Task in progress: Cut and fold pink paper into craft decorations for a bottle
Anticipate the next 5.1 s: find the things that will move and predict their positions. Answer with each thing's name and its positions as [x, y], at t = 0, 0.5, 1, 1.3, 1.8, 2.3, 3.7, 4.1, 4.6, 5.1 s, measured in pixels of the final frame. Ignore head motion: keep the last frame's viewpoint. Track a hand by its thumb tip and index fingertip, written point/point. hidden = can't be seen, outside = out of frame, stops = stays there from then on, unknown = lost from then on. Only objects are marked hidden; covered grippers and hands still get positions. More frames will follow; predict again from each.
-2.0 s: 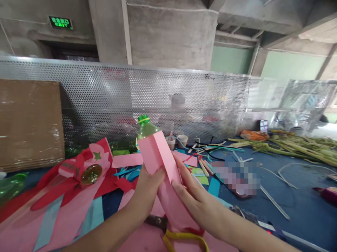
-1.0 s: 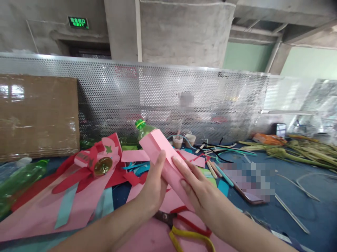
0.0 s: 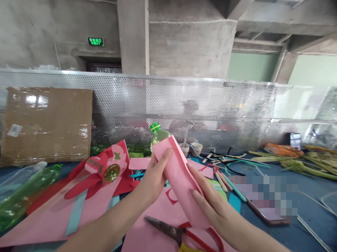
green bottle wrapped in pink paper: [179, 176] [175, 187] [182, 182] [178, 189] [174, 183] [176, 188] [191, 182] [192, 173] [194, 174] [203, 180]
left hand: [172, 148]/[172, 148] [167, 151]/[163, 148] [176, 153]/[172, 146] [176, 154]/[176, 156] [171, 151]/[168, 153] [153, 138]/[159, 139] [167, 148]/[157, 138] [176, 181]/[177, 141] [185, 186]/[190, 160] [193, 193]/[195, 172]
right hand: [192, 191]/[185, 167] [188, 200]/[179, 175] [193, 186]/[186, 167] [190, 195]/[182, 171] [184, 206]/[181, 173] [190, 199]/[182, 174] [204, 190]/[191, 169] [218, 192]/[199, 166] [221, 190]/[200, 169] [216, 190]/[201, 161]

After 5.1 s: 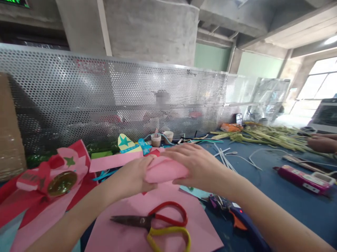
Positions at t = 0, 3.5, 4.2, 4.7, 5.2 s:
green bottle wrapped in pink paper: [165, 169] [140, 168] [139, 162] [142, 156] [144, 159]
scissors with red and yellow handles: [147, 223] hidden hidden hidden [186, 191]
left hand: [156, 185]/[159, 164] [127, 157]/[134, 145] [129, 157]/[132, 143] [136, 157]/[132, 140] [131, 155]/[129, 140]

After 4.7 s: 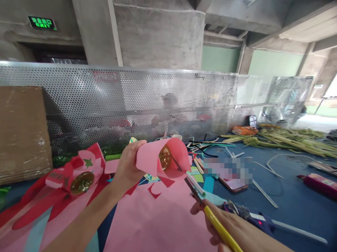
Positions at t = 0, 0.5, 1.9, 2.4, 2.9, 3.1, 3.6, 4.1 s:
green bottle wrapped in pink paper: [154, 158] [157, 161] [164, 156] [166, 159] [168, 162] [169, 163] [164, 162] [163, 161]
scissors with red and yellow handles: hidden [199, 194] [203, 188] [205, 191] [206, 191] [206, 186] [215, 187] [206, 183]
left hand: [148, 159]/[145, 143] [144, 157]/[143, 143] [165, 165]/[156, 150] unknown

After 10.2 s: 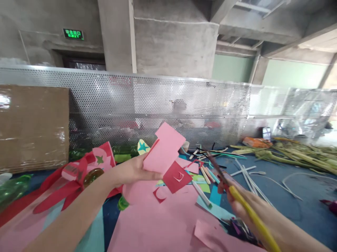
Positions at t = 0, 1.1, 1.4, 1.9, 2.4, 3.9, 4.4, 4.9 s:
green bottle wrapped in pink paper: [147, 170] [160, 185] [159, 184] [156, 184] [156, 186] [156, 155] [154, 153] [158, 156]
scissors with red and yellow handles: [225, 182] [208, 185] [208, 186] [208, 191] [204, 190] [185, 179] hidden hidden
left hand: [165, 176]/[164, 160] [178, 199]/[181, 177] [176, 199]/[178, 175] [172, 199]/[175, 173] [172, 200]/[175, 172] [162, 167]/[158, 147] [155, 158]/[152, 142] [153, 156]/[152, 141]
right hand: [226, 196]/[213, 188] [204, 217]/[213, 192] [205, 220]/[216, 206] [208, 227]/[212, 207] [199, 227]/[207, 204] [185, 184]/[187, 179] unknown

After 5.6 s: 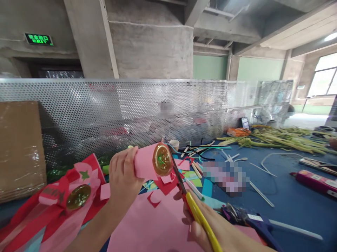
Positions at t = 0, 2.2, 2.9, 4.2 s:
green bottle wrapped in pink paper: [150, 162] [155, 168] [164, 173] [165, 181]
scissors with red and yellow handles: [183, 189] [197, 190] [205, 189] [220, 199]
left hand: [140, 161]/[138, 147] [160, 175]/[151, 154] [171, 189]/[166, 157] [164, 207]/[171, 183]
right hand: [186, 223]/[174, 205] [191, 224]/[197, 204] [216, 231]/[202, 205] [223, 229]/[211, 203]

